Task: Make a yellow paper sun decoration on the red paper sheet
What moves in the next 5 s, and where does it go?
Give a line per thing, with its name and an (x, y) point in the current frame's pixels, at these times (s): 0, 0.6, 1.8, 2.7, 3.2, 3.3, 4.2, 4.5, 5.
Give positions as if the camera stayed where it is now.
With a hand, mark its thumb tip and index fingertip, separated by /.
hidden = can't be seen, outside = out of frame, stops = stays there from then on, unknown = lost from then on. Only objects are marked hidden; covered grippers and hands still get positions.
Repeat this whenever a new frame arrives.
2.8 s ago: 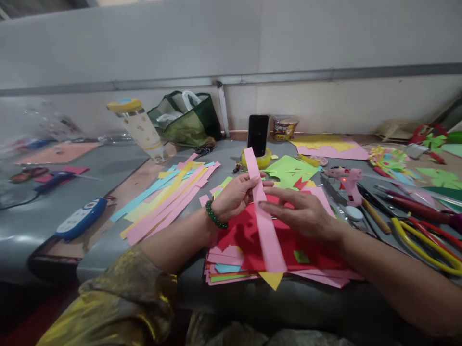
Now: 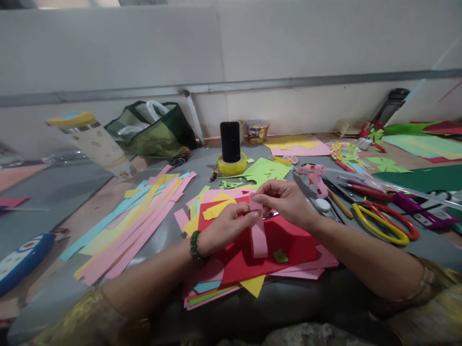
pink paper strip: (258, 229) (234, 188) (215, 197) (221, 204) (220, 204) (221, 205) (233, 219) (232, 215) (227, 214)
metal craft knife: (271, 214) (271, 214) (257, 215) (266, 189) (266, 189) (266, 189) (259, 193) (260, 192) (270, 178)
right hand: (251, 197)/(257, 201) (247, 200)/(253, 208) (271, 215)/(270, 217) (264, 191)/(277, 199) (264, 191)/(280, 198) (264, 191)/(280, 198) (255, 194)/(264, 204) (256, 194)/(270, 202) (266, 185)/(276, 196)

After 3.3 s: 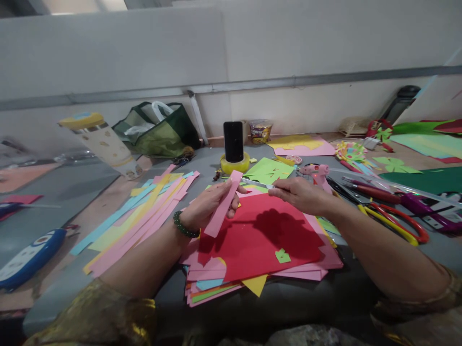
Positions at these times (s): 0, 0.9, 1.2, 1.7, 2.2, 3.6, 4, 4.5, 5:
pink paper strip: (224, 204) (236, 218) (235, 214) (230, 213) (233, 209) (248, 204) (251, 204) (252, 208) (253, 209)
metal craft knife: (269, 188) (261, 193) (263, 192) (273, 178) hidden hidden hidden (266, 213) (266, 213)
short pink paper strip: hidden hidden hidden hidden hidden (244, 217) (251, 216) (257, 231) (257, 231)
left hand: (238, 178)/(242, 193) (256, 192)/(255, 210) (254, 192)/(252, 210) (251, 190)/(249, 207) (246, 189)/(250, 191) (255, 197)/(250, 212) (256, 200)/(248, 211) (257, 203)/(257, 212) (255, 204)/(257, 214)
right hand: (267, 190)/(283, 198) (258, 194)/(266, 203) (259, 194)/(273, 202) (269, 185)/(279, 196) (254, 211)/(244, 209) (253, 202)/(259, 206) (252, 197)/(255, 199) (250, 197)/(255, 205) (251, 197)/(257, 206)

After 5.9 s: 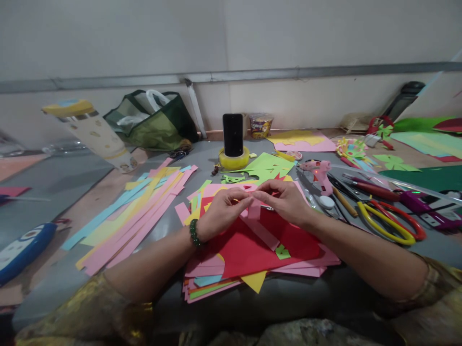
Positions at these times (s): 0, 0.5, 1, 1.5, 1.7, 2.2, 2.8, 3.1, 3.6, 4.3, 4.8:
pink paper strip: (253, 205) (249, 193) (253, 206) (229, 176) (226, 173) (234, 177) (242, 184) (222, 183) (227, 197) hidden hidden
metal craft knife: (266, 209) (269, 204) (271, 201) (272, 197) (272, 187) (271, 189) (268, 178) (273, 203) (271, 214) stops
short pink paper strip: (261, 231) (261, 231) (261, 231) (261, 231) (261, 231) (261, 231) (261, 231) (261, 231) (250, 221) (245, 205) (247, 198)
left hand: (254, 198)/(255, 207) (252, 191)/(246, 197) (253, 211)/(244, 215) (233, 177)/(231, 179) (228, 175)/(232, 175) (242, 181)/(241, 184) (249, 189)/(244, 193) (228, 191)/(220, 194) (231, 191)/(226, 191) (246, 183)/(241, 190) (253, 194)/(250, 200)
right hand: (252, 194)/(254, 199) (251, 201)/(262, 211) (254, 207)/(268, 214) (274, 199)/(283, 203) (269, 187)/(278, 196) (266, 186)/(271, 194) (266, 176)/(273, 185) (274, 201)/(283, 207) (262, 236)/(263, 230) (251, 203)/(265, 214) (251, 202)/(256, 213)

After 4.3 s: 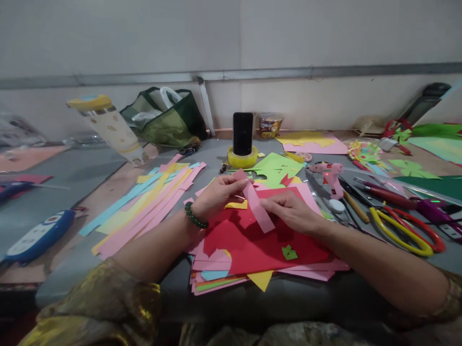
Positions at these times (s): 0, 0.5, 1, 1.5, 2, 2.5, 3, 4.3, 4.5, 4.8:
metal craft knife: (280, 213) (280, 213) (280, 213) (280, 213) (280, 213) (280, 213) hidden (288, 207) (281, 205) (283, 182)
short pink paper strip: (255, 203) (258, 196) (266, 199) (266, 203) (267, 210) (260, 190) (262, 207) (250, 183) (258, 192) (251, 191)
left hand: (256, 182)/(250, 188) (263, 193)/(259, 198) (270, 196)/(264, 210) (269, 197)/(258, 216) (272, 203)/(257, 219) (260, 187)/(253, 204) (262, 210)/(256, 213) (261, 188)/(252, 195) (267, 196)/(255, 205) (262, 196)/(249, 203)
right hand: (260, 201)/(274, 213) (260, 200)/(264, 212) (260, 196)/(273, 211) (263, 193)/(265, 194) (264, 194)/(264, 204) (258, 201)/(260, 190) (264, 207)/(261, 195) (271, 192)/(278, 201) (268, 192)/(273, 199) (279, 180)/(283, 188)

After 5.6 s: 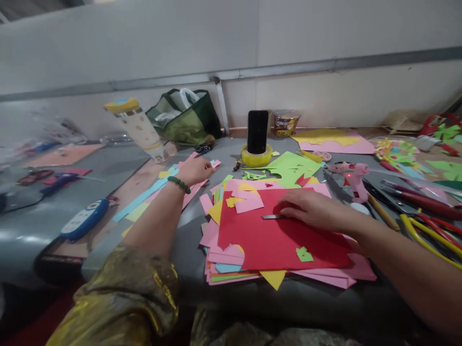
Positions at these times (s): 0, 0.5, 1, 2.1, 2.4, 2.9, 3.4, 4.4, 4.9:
small pink paper piece: hidden hidden hidden (214, 179) (224, 167) (275, 191) (274, 196) (243, 186) hidden
left hand: (215, 172)/(212, 177) (205, 173)/(196, 180) (202, 185)/(199, 183) (205, 193)/(208, 188) (230, 167)/(230, 164) (280, 186)/(273, 187) (283, 195)/(271, 195) (245, 194)/(241, 187) (245, 206)/(244, 196)
right hand: (279, 210)/(277, 215) (279, 207)/(277, 214) (279, 207)/(278, 212) (280, 206)/(279, 212) (279, 194)/(275, 190) (275, 197)/(275, 190) (274, 199)/(276, 193) (278, 196)/(274, 197) (278, 199)/(272, 200)

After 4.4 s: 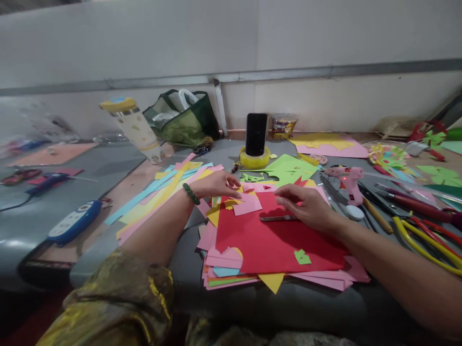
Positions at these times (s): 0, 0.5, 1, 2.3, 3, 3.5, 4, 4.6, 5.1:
short pink paper strip: (248, 208) (251, 201) (248, 195) (245, 197) (245, 197) (245, 197) hidden hidden hidden
small pink paper rectangle: (202, 206) (202, 206) (202, 206) (202, 206) (202, 206) (197, 202) (263, 210) (273, 200) (273, 199)
left hand: (244, 196)/(240, 189) (244, 208)/(242, 198) (247, 201)/(235, 200) (204, 209)/(205, 195) (195, 204)/(195, 195) (196, 196)/(196, 189) (262, 201)/(265, 180) (273, 197)/(270, 181) (272, 200)/(269, 181)
right hand: (277, 198)/(273, 199) (277, 201)/(271, 202) (275, 204)/(269, 205) (274, 208)/(273, 213) (276, 209)/(274, 214) (275, 206)/(273, 211) (273, 212)/(261, 214) (268, 205)/(282, 212) (268, 202)/(282, 208)

